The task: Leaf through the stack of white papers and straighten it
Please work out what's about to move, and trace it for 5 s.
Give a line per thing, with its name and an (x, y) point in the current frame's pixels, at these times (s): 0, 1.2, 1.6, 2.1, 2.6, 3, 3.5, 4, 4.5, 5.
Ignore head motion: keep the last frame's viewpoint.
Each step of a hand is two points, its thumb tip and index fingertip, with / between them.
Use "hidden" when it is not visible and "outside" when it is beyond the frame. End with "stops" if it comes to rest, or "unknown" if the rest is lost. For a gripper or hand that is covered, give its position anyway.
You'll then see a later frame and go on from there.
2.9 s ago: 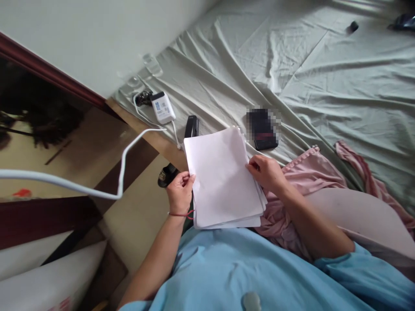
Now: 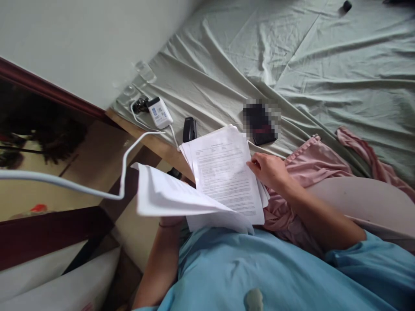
stack of white papers: (217, 186) (221, 181) (219, 182) (218, 180) (218, 177) (216, 179) (216, 183) (219, 170) (223, 172) (226, 175)
left hand: (174, 186)/(182, 184) (191, 183)/(185, 173) (189, 187)/(189, 181) (189, 189)/(186, 181) unknown
right hand: (249, 162)/(253, 165) (254, 182)/(253, 181) (262, 204)/(261, 202) (251, 156)/(252, 152) (254, 158)/(251, 156) (251, 158)/(247, 160) (252, 193)/(250, 193) (247, 159)/(248, 153) (255, 157)/(255, 148) (249, 164)/(254, 163)

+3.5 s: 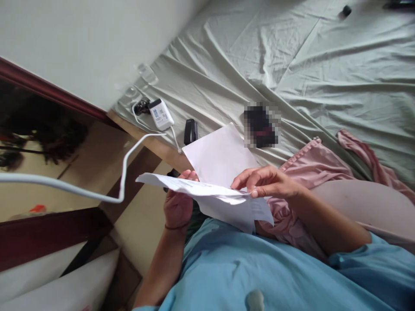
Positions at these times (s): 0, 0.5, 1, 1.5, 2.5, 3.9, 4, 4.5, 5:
stack of white papers: (217, 186) (220, 172) (224, 174) (227, 177) (222, 172) (235, 186) (236, 187) (238, 186) (241, 188)
left hand: (186, 189)/(185, 176) (196, 177)/(186, 174) (200, 182)/(192, 173) (208, 177)/(200, 173) (201, 185)/(197, 170) (186, 157)/(199, 143) (187, 159)/(198, 145) (205, 165)/(210, 152) (204, 158)/(205, 156)
right hand: (253, 196)/(251, 196) (248, 162)/(249, 156) (256, 159)/(256, 150) (250, 167)/(254, 166) (249, 176)/(243, 168) (250, 160)/(246, 160) (253, 155)/(250, 156) (252, 160)/(249, 160) (249, 163)/(249, 165)

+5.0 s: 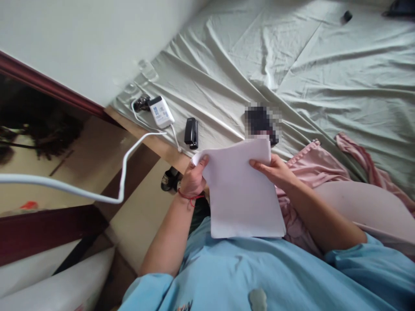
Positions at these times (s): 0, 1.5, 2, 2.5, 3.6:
stack of white papers: (241, 187) (240, 188) (241, 187) (234, 158) (233, 178)
right hand: (251, 163)/(250, 165) (258, 152)/(256, 155) (258, 154)/(257, 158) (273, 163)/(266, 165) (274, 176)/(262, 165)

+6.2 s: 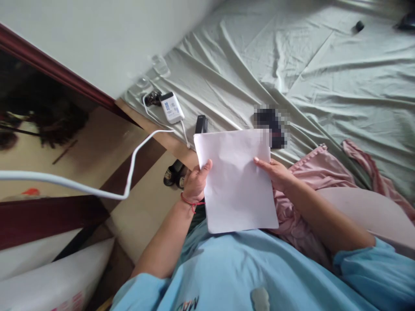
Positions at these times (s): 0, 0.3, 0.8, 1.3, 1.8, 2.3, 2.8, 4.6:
right hand: (252, 160)/(250, 165) (255, 155)/(254, 163) (256, 157)/(258, 166) (256, 157)/(258, 166) (250, 153)/(252, 160) (250, 151)/(249, 158) (251, 151)/(251, 159) (264, 143)/(261, 148)

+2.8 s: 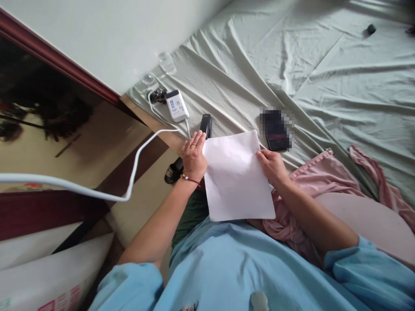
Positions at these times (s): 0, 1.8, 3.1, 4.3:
stack of white papers: (237, 176) (246, 183) (247, 180) (243, 183)
left hand: (199, 150)/(206, 133) (217, 170)/(210, 187) unknown
right hand: (255, 152)/(255, 160) (269, 145)/(266, 150) (273, 144)/(274, 147) (269, 147)/(270, 154)

